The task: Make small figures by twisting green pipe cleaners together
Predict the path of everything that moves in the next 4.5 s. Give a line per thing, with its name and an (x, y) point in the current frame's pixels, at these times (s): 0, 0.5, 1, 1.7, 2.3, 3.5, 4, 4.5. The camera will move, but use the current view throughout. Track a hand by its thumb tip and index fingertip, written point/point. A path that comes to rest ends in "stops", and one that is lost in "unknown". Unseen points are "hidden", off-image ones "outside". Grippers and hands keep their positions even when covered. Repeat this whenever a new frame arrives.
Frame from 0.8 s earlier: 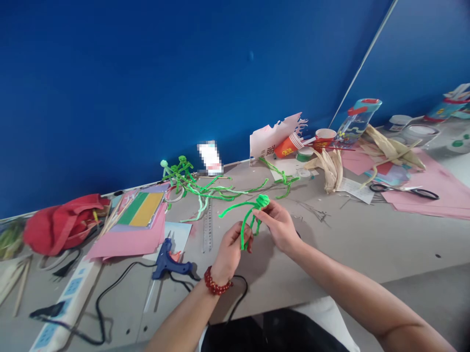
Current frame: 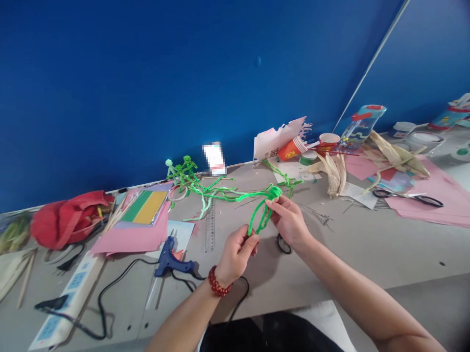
green pipe cleaner figure: (267, 202) (254, 215) (249, 225) (241, 223) (238, 222) (228, 219) (233, 219) (247, 219)
left hand: (260, 234)/(256, 247) (245, 224)/(248, 219) (246, 226)/(246, 223) (242, 221)/(240, 223) (237, 220)/(234, 224) (228, 216)/(226, 222) (235, 218)/(234, 222) (237, 218)/(247, 219)
right hand: (266, 201)/(273, 206) (254, 216)/(257, 217) (247, 227)/(253, 227) (249, 224)/(247, 227) (252, 221)/(254, 226) (268, 198)/(273, 210) (257, 210)/(257, 215) (251, 219)/(253, 218)

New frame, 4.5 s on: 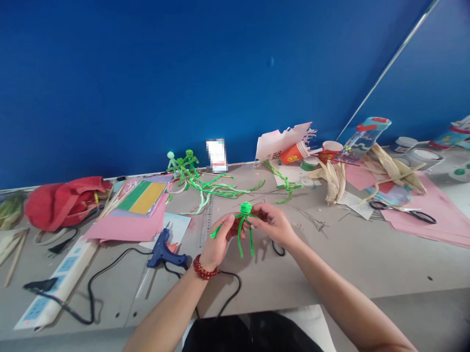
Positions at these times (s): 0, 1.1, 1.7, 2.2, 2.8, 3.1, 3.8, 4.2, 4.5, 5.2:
green pipe cleaner figure: (245, 218) (261, 213) (249, 221) (246, 220) (244, 221) (245, 220) (243, 220) (244, 219) (244, 221) (240, 227)
left hand: (235, 216)/(245, 218) (226, 215)/(227, 234) (237, 220)/(240, 218) (236, 220)/(242, 217) (238, 221)/(243, 220) (239, 222)/(245, 219) (234, 218)/(239, 216) (235, 219)/(238, 217) (241, 222)/(243, 221) (246, 225)/(242, 226)
right hand: (248, 218)/(250, 218) (255, 210)/(257, 211) (248, 223)/(245, 217) (249, 219)/(253, 222) (248, 218)/(250, 224) (249, 216)/(250, 220) (248, 218)/(251, 219) (249, 216)/(251, 218) (249, 218)/(251, 219) (245, 224)/(246, 224)

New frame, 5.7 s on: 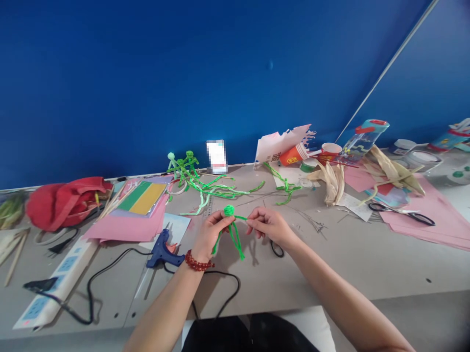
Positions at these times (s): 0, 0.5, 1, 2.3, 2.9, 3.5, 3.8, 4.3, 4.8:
green pipe cleaner figure: (230, 221) (225, 215) (225, 215) (238, 218) (238, 219) (235, 218) (237, 217) (245, 227) (243, 225)
left hand: (236, 217)/(231, 219) (230, 213)/(226, 214) (229, 213)/(225, 217) (229, 212)/(242, 218) (238, 218)/(245, 222) (235, 216)/(239, 223) (237, 217)/(238, 227) (244, 232)/(243, 241) (240, 227)/(245, 236)
right hand: (246, 221)/(250, 223) (239, 232)/(241, 232) (245, 221)/(247, 222) (253, 217)/(244, 215) (252, 217)/(244, 215) (247, 222)/(240, 218) (245, 224)/(245, 229) (244, 229)/(247, 229) (240, 219)/(245, 221)

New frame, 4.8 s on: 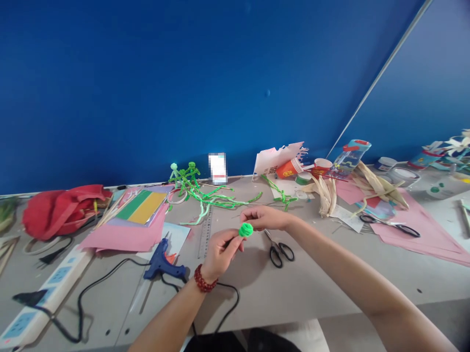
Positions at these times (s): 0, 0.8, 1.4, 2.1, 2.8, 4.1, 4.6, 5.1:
green pipe cleaner figure: (244, 234) (232, 237) (245, 234) (245, 230) (234, 223) (237, 226) (238, 225) (244, 234)
left hand: (241, 235)/(245, 245) (236, 234)/(235, 246) (243, 237)/(245, 250) (240, 233)/(240, 244) (230, 225)/(231, 235) (232, 231)/(234, 242) (234, 231)/(236, 238) (241, 238)/(243, 248)
right hand: (241, 227)/(245, 230) (239, 231)/(242, 239) (241, 228)/(245, 227) (243, 229)/(249, 228) (242, 232)/(246, 238) (239, 225)/(245, 227) (240, 236)/(245, 242) (234, 229)/(243, 224)

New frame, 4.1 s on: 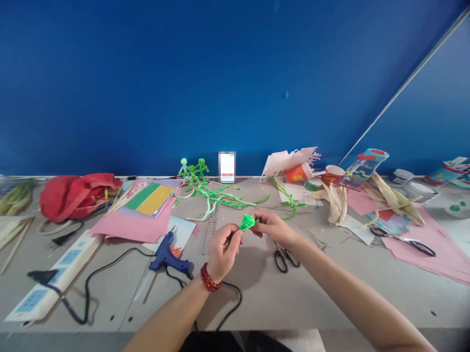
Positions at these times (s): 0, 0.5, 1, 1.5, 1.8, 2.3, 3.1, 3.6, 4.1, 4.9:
green pipe cleaner figure: (245, 226) (246, 225) (252, 235) (242, 222) (245, 223) (251, 228) (248, 231) (244, 224) (247, 224) (241, 243)
left hand: (239, 231)/(241, 242) (241, 231)/(243, 239) (248, 238)/(249, 248) (237, 226)/(239, 236) (241, 229)/(243, 234) (245, 235)/(249, 238) (240, 236)/(243, 246) (238, 229)/(240, 238) (242, 231)/(242, 242) (249, 239)/(253, 244)
right hand: (247, 225)/(252, 228) (248, 236)/(252, 243) (243, 229)/(252, 225) (246, 232)/(251, 240) (244, 235)/(246, 241) (257, 239)/(256, 244) (249, 234)/(252, 239) (245, 234)/(243, 241) (249, 236)/(247, 241) (247, 235)/(254, 234)

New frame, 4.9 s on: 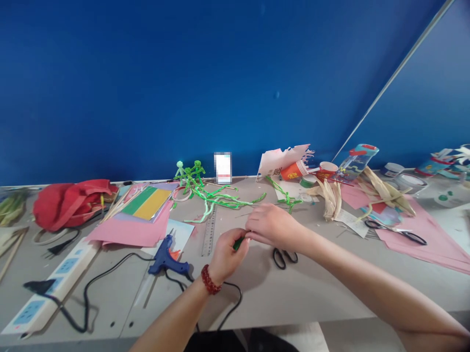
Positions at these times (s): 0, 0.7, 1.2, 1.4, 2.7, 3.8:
green pipe cleaner figure: (239, 242) (259, 241) (253, 234) (251, 234) (246, 228) (250, 231)
left hand: (247, 237)/(251, 242) (254, 244)/(253, 256) (250, 238)/(251, 246) (249, 237)/(251, 247) (246, 235)/(255, 242) (250, 235)/(247, 241)
right hand: (244, 234)/(251, 232) (253, 241)/(256, 238) (250, 235)/(246, 232) (251, 237)/(247, 238) (247, 231)/(249, 234) (251, 230)/(254, 230)

